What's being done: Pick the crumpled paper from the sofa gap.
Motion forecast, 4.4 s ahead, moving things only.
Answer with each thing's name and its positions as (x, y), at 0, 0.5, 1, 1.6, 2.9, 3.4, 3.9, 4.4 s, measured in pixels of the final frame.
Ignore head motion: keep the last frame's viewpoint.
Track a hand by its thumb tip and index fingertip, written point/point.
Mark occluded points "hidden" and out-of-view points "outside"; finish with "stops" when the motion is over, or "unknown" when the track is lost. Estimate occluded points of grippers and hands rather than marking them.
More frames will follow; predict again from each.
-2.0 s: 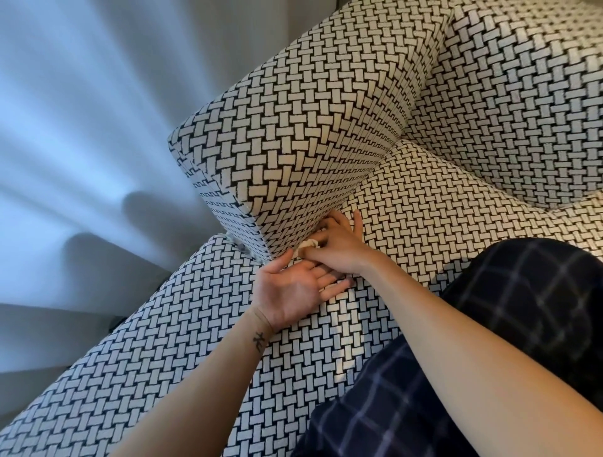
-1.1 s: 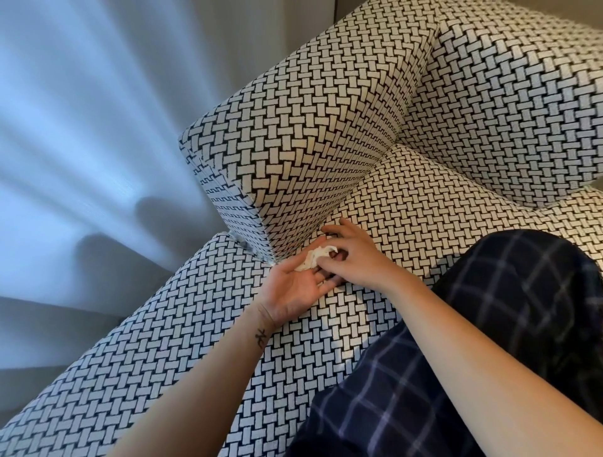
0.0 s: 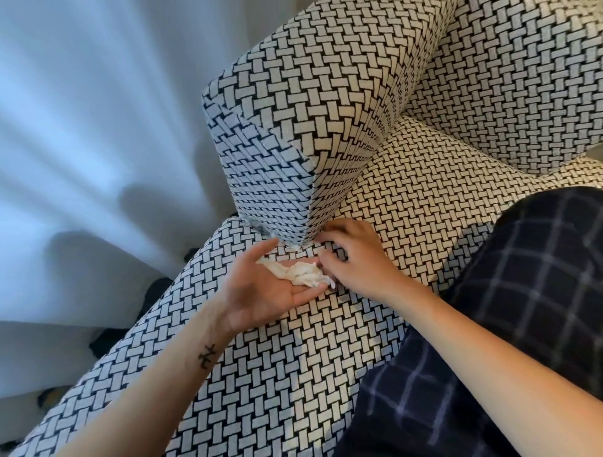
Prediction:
crumpled white paper: (300, 273) (290, 273) (283, 271) (271, 276) (265, 267) (257, 257) (238, 238) (241, 239)
left hand: (288, 242)/(323, 261) (281, 250)/(314, 257) (273, 239)/(308, 261) (265, 245)/(296, 269) (261, 240)/(293, 263) (246, 231)/(281, 247) (225, 225)/(253, 220) (225, 225)/(251, 218)
right hand: (319, 248)/(314, 236) (302, 253)/(299, 243) (304, 248)/(302, 246) (305, 251)/(308, 236) (298, 262)/(301, 245) (291, 258)/(298, 245) (284, 256)/(290, 259) (283, 256)/(288, 254)

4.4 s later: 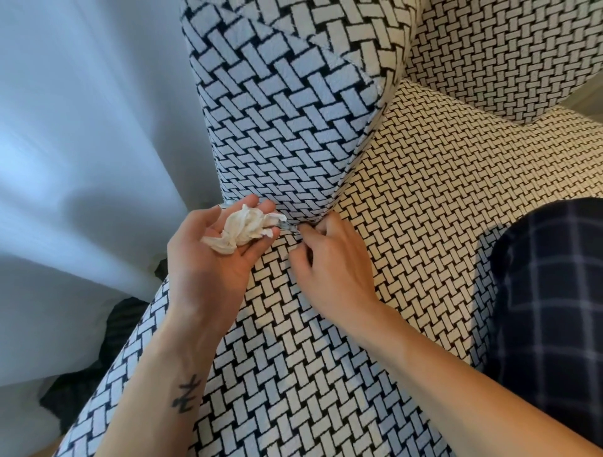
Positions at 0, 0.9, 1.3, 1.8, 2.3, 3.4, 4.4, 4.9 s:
right hand: (298, 242)/(299, 239) (295, 246)/(300, 248) (290, 242)/(298, 257) (290, 237)/(300, 247) (291, 241)/(288, 248) (293, 245)/(283, 235) (285, 231)/(279, 242) (286, 227)/(278, 243)

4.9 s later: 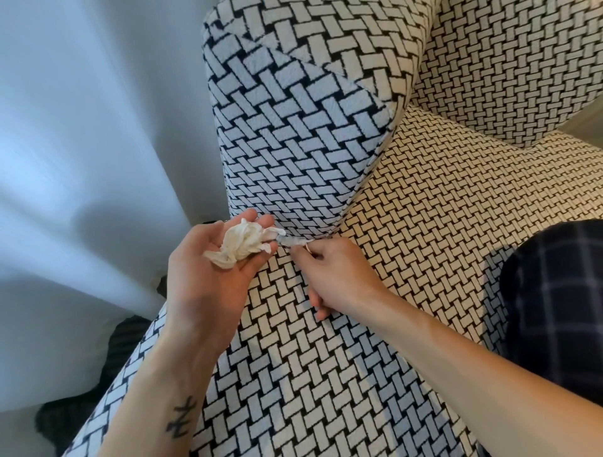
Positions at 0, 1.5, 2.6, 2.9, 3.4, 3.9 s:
crumpled white paper: (242, 242) (242, 242) (239, 241) (245, 248) (210, 233) (213, 233)
crumpled white paper: (298, 242) (306, 243) (251, 244) hidden hidden hidden
left hand: (223, 227)/(251, 214) (230, 231)/(252, 214) (249, 245)/(255, 226) (259, 219)/(272, 222) (220, 229)/(216, 211) (227, 233)/(218, 212)
right hand: (293, 245)/(285, 260) (301, 238)/(287, 245) (232, 250)/(257, 272) (251, 243)/(253, 252) (256, 238)/(269, 248) (275, 241)/(283, 268)

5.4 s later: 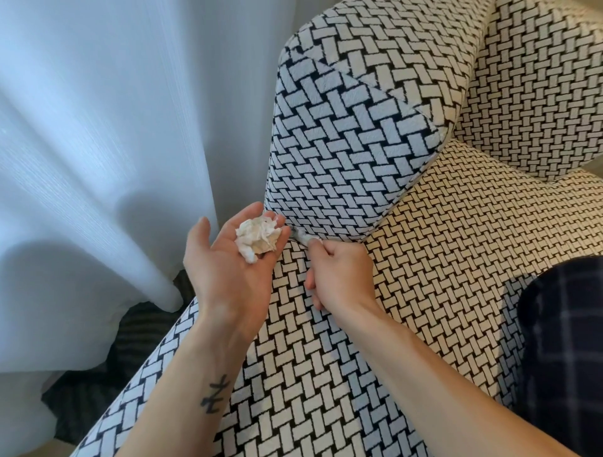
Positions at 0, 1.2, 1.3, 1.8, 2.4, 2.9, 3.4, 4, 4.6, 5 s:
crumpled white paper: (257, 236) (239, 234) (239, 235) (243, 235) (244, 235) (260, 237) (253, 226) (211, 225) (234, 228) (239, 228)
crumpled white paper: (306, 238) (304, 233) (304, 233) (309, 242) (297, 237) (305, 235) (278, 228) (245, 216) (266, 226) (270, 226)
crumpled white paper: hidden hidden hidden hidden hidden hidden hidden hidden (301, 239) (316, 249)
left hand: (212, 222)/(264, 211) (195, 225)/(244, 203) (195, 225)/(245, 204) (203, 224)/(250, 206) (210, 222)/(254, 205) (250, 225)/(270, 209) (270, 224)/(273, 207) (227, 224)/(214, 201) (252, 245)/(236, 204) (256, 242)/(243, 204)
right hand: (316, 237)/(303, 265) (286, 235)/(277, 222) (286, 239)/(275, 232) (298, 272)/(282, 249) (305, 245)/(306, 245) (311, 243)/(310, 236) (269, 232)/(271, 227) (282, 240)/(285, 202) (319, 274)/(305, 241) (317, 254)/(306, 238)

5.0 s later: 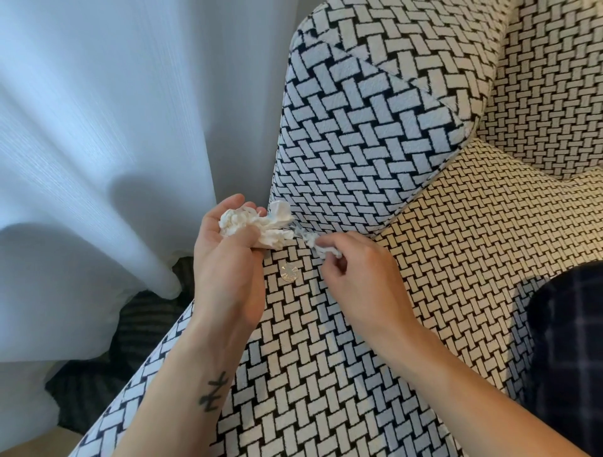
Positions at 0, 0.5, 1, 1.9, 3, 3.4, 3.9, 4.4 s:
crumpled white paper: (244, 223) (243, 223) (249, 223) (253, 222) (228, 210) (243, 211) (297, 229) (369, 249)
crumpled white paper: (323, 247) (309, 245) (315, 230) hidden hidden hidden hidden hidden
small silver coin: (288, 271) (288, 271) (288, 271) (288, 271) (288, 271) (288, 271) (318, 281) (470, 227)
left hand: (262, 238)/(248, 199) (259, 235)/(247, 198) (261, 232)/(255, 194) (252, 226)/(241, 195) (223, 222)/(207, 193) (234, 223)/(220, 194) (290, 234)/(288, 209) (373, 254)/(377, 224)
right hand: (324, 252)/(312, 235) (310, 246)/(302, 238) (313, 226)/(300, 220) (322, 248)/(311, 219) (287, 263)/(283, 215) (270, 245)/(266, 217) (311, 279)/(318, 274) (447, 261)/(432, 255)

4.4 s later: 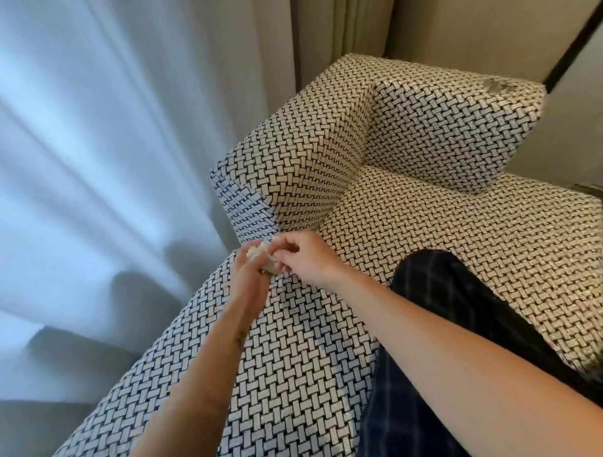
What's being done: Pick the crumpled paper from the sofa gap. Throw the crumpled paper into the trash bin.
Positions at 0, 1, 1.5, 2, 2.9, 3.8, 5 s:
crumpled white paper: (264, 256) (474, 141) (494, 97) (492, 96) (510, 112) outside outside
small silver coin: (322, 239) (508, 127) (524, 75) (504, 81) stops
left hand: (266, 258)/(267, 243) (477, 143)/(469, 132) (493, 104)/(474, 92) (487, 102)/(480, 87) (510, 116)/(504, 99) outside outside
right hand: (276, 254)/(269, 252) (517, 130)/(507, 115) (536, 78)/(526, 58) (515, 94)/(503, 77) (529, 112)/(520, 88) outside outside

